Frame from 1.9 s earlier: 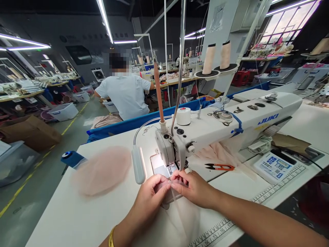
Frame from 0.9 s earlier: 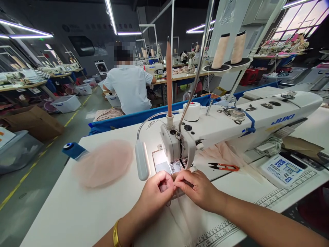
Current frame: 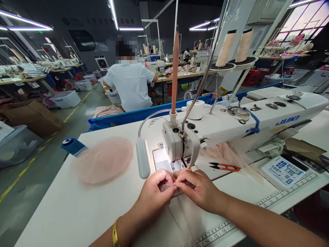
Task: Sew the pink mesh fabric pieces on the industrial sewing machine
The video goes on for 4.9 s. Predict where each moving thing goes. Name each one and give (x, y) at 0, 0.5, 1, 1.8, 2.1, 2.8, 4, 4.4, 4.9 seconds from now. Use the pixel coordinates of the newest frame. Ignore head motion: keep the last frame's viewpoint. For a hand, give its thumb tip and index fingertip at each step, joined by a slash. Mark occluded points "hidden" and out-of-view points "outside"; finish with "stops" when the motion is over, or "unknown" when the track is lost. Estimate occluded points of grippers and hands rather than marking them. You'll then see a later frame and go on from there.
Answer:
sheer pink mesh fabric piece: (178, 209) (178, 209) (178, 209) (177, 208) (179, 210) (180, 209) (182, 202) (182, 200) (183, 198)
left hand: (178, 185)/(170, 189) (181, 184)/(172, 188) (181, 185)/(175, 187) (179, 197)/(172, 193) (179, 186)/(170, 188) (182, 186)/(174, 188) (171, 179)/(174, 185) (170, 179)/(175, 183) (169, 180)/(174, 184)
right hand: (178, 181)/(179, 189) (178, 181)/(180, 189) (178, 182)/(178, 189) (177, 192)/(177, 196) (178, 185)/(179, 189) (178, 185)/(180, 188) (179, 171)/(179, 176) (182, 176)/(177, 177) (184, 177)/(175, 178)

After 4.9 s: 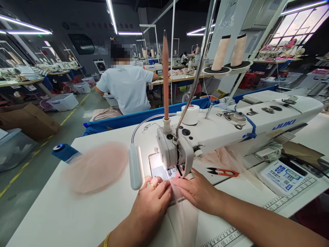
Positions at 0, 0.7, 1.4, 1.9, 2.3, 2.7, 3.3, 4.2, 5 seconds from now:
sheer pink mesh fabric piece: (179, 207) (178, 203) (174, 196) (173, 183) (173, 182) (173, 182) (173, 182) (173, 183) (173, 185)
left hand: (164, 188)/(170, 193) (165, 183)/(169, 184) (163, 205)/(167, 210) (165, 187)/(165, 196) (167, 183)/(165, 195) (166, 188)/(162, 196) (165, 190)/(162, 193) (168, 190)/(165, 196) (169, 191)/(162, 199)
right hand: (181, 184)/(172, 185) (183, 178)/(173, 179) (181, 196)/(182, 201) (182, 177)/(180, 182) (182, 177)/(181, 182) (181, 176)/(176, 178) stops

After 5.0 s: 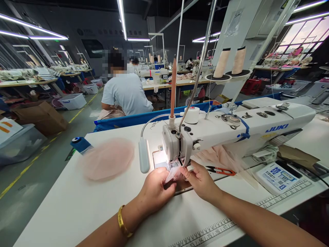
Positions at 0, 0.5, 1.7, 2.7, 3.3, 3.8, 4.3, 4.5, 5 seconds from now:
sheer pink mesh fabric piece: (175, 176) (175, 182) (172, 174) (172, 172) (173, 180) (173, 177) (173, 177) (172, 176) (171, 172)
left hand: (171, 181)/(164, 187) (174, 192)/(175, 201) (170, 175)/(170, 182) (172, 173)/(168, 182) (169, 185)/(175, 194) (166, 180)/(171, 188) (164, 181)/(168, 189) (166, 177)/(169, 183) (166, 173)/(167, 178)
right hand: (181, 167)/(179, 171) (181, 200)/(184, 197) (178, 172)/(175, 175) (180, 170)/(178, 176) (180, 188)/(184, 191) (181, 181)/(180, 183) (181, 180)/(179, 182) (181, 177)/(178, 177) (181, 175)/(174, 171)

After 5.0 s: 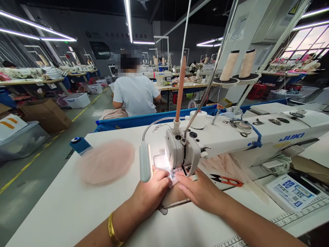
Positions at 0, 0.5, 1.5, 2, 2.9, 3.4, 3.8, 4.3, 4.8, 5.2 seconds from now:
sheer pink mesh fabric piece: (173, 180) (172, 191) (180, 198) (176, 190) (175, 182) (175, 185) (172, 178) (164, 173) (152, 197) (155, 223)
left hand: (167, 181)/(169, 185) (178, 212)/(168, 203) (173, 192)/(177, 195) (168, 184)/(174, 188) (168, 185)/(173, 191) (167, 189)/(173, 195) (168, 180)/(171, 185) (162, 182)/(160, 177) (147, 181)/(149, 186) (155, 195)/(153, 195)
right hand: (183, 183)/(176, 179) (186, 192)/(178, 193) (188, 192)/(185, 197) (190, 185)/(177, 183) (190, 189)/(182, 191) (189, 191)/(185, 196) (190, 183)/(178, 179) (190, 181)/(177, 177) (159, 197)/(156, 200) (180, 208)/(178, 216)

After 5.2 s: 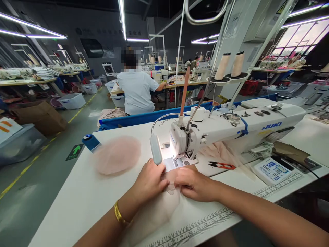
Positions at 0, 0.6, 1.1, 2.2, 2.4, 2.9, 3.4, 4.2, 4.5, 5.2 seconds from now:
sheer pink mesh fabric piece: (166, 199) (173, 192) (176, 191) (178, 194) (178, 194) (178, 194) (179, 189) (178, 175) (178, 175) (179, 168)
left hand: (163, 179)/(162, 179) (175, 175)/(172, 177) (179, 173)/(175, 182) (179, 178)/(180, 179) (180, 177)/(180, 180) (177, 173)/(172, 181) (172, 171)/(178, 177) (173, 168)/(178, 171) (175, 170)/(178, 171) (171, 173)/(177, 171)
right hand: (185, 186)/(184, 191) (179, 177)/(181, 176) (179, 174)/(180, 175) (182, 173)/(183, 178) (182, 173)/(183, 177) (182, 172)/(183, 176) (183, 168)/(181, 172) (187, 167)/(179, 168) (188, 170)/(181, 170) (184, 165)/(181, 169)

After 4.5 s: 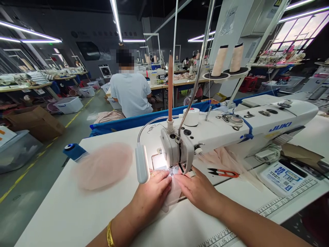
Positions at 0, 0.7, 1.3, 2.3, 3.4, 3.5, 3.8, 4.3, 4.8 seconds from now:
sheer pink mesh fabric piece: (173, 189) (173, 181) (175, 189) (173, 181) (169, 177) (169, 177) (169, 178) (169, 178) (172, 181)
left hand: (168, 184)/(173, 184) (164, 187)/(171, 185) (167, 197)/(173, 206) (165, 189)/(172, 196) (164, 180)/(168, 183) (163, 180)/(167, 183) (164, 180)/(167, 183) (163, 180)/(168, 183) (172, 195)/(171, 195)
right hand: (184, 182)/(176, 182) (179, 178)/(176, 183) (185, 193)/(189, 202) (184, 186)/(179, 189) (184, 181)/(176, 181) (184, 181)/(175, 181) (184, 181)/(176, 181) (183, 181)/(174, 180) (185, 177)/(177, 177)

